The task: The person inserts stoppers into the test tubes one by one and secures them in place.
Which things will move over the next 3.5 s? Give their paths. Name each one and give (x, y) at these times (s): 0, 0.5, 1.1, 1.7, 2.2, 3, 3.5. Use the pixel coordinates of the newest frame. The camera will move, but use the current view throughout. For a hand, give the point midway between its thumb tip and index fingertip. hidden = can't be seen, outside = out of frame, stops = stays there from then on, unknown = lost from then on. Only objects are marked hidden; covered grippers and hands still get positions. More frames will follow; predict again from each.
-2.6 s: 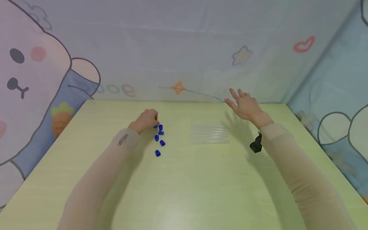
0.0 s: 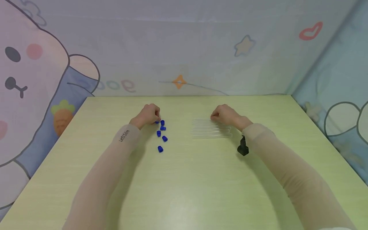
blue stopper: (157, 122) (157, 122) (157, 122) (157, 122) (158, 122) (162, 110) (166, 105)
clear test tube: (212, 120) (213, 118) (216, 109) (218, 101) (220, 98) (222, 97) (219, 95)
left hand: (160, 119) (160, 119) (160, 119) (160, 119) (162, 119) (163, 108) (165, 106)
right hand: (209, 119) (210, 118) (211, 109) (208, 102) (211, 100) (213, 98) (211, 96)

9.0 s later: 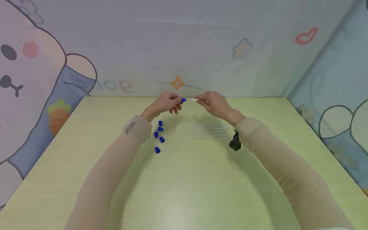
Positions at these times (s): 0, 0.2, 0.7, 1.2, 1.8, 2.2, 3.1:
blue stopper: (183, 100) (183, 100) (183, 99) (184, 101) (183, 101) (183, 101) (188, 93)
left hand: (181, 103) (181, 103) (179, 102) (180, 104) (180, 103) (180, 103) (171, 107)

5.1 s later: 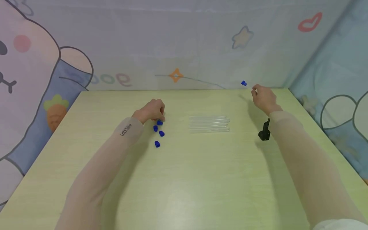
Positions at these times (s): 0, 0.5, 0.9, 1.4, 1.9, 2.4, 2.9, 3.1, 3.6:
blue stopper: (244, 83) (252, 89) (255, 94) (257, 97) stops
clear test tube: (257, 95) (265, 101) (267, 105) (268, 110) stops
right hand: (247, 92) (254, 98) (257, 103) (258, 107) (258, 107) (258, 108) (259, 108) (259, 107) (259, 104)

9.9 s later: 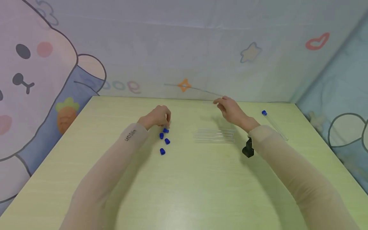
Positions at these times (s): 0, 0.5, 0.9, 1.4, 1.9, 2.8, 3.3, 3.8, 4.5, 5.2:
blue stopper: hidden (172, 118) (175, 111) (176, 106) (176, 105) (180, 104) (183, 104) (185, 104) stops
clear test tube: (221, 103) (221, 102) (220, 102) (217, 103) (215, 103) (212, 104) (210, 105) (209, 105) stops
left hand: (169, 124) (171, 119) (173, 112) (175, 108) (176, 107) (179, 106) (182, 106) (184, 106) stops
right hand: (213, 105) (212, 104) (210, 106) (207, 105) (206, 105) (202, 105) (201, 106) (200, 107) (198, 107) (195, 108)

